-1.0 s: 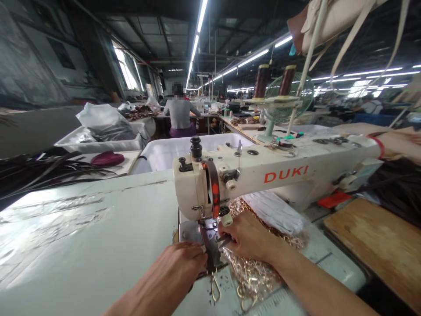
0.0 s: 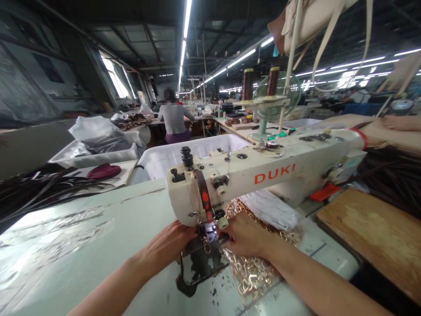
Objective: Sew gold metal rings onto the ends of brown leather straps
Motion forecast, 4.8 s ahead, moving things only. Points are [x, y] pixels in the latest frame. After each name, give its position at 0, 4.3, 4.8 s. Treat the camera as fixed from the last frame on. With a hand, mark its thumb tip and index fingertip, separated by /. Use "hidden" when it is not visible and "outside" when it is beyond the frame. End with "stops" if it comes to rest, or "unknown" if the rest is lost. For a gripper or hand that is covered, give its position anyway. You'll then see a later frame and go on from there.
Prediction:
brown leather strap: hidden [128, 272] [72, 243]
right hand: [229, 241]/[224, 240] outside/[414, 224] [213, 304]/[204, 288]

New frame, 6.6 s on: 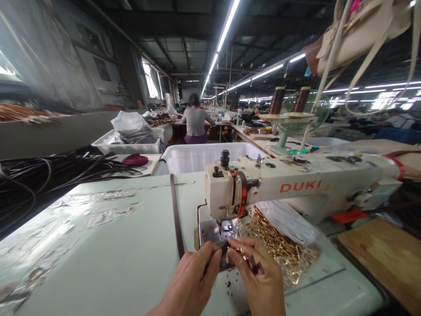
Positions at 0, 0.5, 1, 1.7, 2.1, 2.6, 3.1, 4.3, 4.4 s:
brown leather strap: [176, 215] [172, 217] [174, 216] [171, 213] [173, 212] [178, 209] [182, 191] hidden hidden
gold metal clasp ring: [230, 247] [225, 251] [231, 263] hidden hidden hidden [231, 259] [222, 248] [222, 248]
metal thread snips: [250, 262] [247, 274] [253, 255] [240, 259] [243, 265] [249, 263] [230, 237] hidden hidden
left hand: [220, 253]/[216, 273] [218, 256]/[220, 269] [224, 267]/[230, 268] [217, 259]/[225, 259] [221, 264]/[228, 264] [223, 255]/[224, 264] unknown
right hand: [235, 249]/[231, 241] [233, 261]/[226, 255] [235, 259]/[234, 267] [225, 262]/[224, 268] [229, 265]/[226, 265] [231, 262]/[231, 270] [222, 245]/[222, 242] [229, 237]/[224, 239] [229, 237]/[224, 239]

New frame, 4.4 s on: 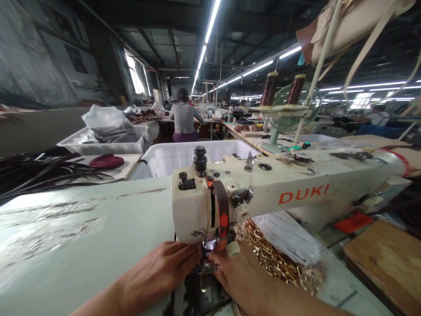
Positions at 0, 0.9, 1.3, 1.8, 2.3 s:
gold metal clasp ring: [203, 282] [204, 270] [204, 269] hidden hidden
metal thread snips: hidden hidden hidden [208, 310] [188, 313]
left hand: [194, 263]/[208, 256] [194, 267]/[205, 255] [195, 247]/[201, 246] [196, 248]/[199, 254] [195, 253]/[196, 262]
right hand: [215, 261]/[208, 263] [219, 249]/[220, 254] [218, 248]/[216, 247] [212, 283]/[210, 283] [200, 275]/[197, 282]

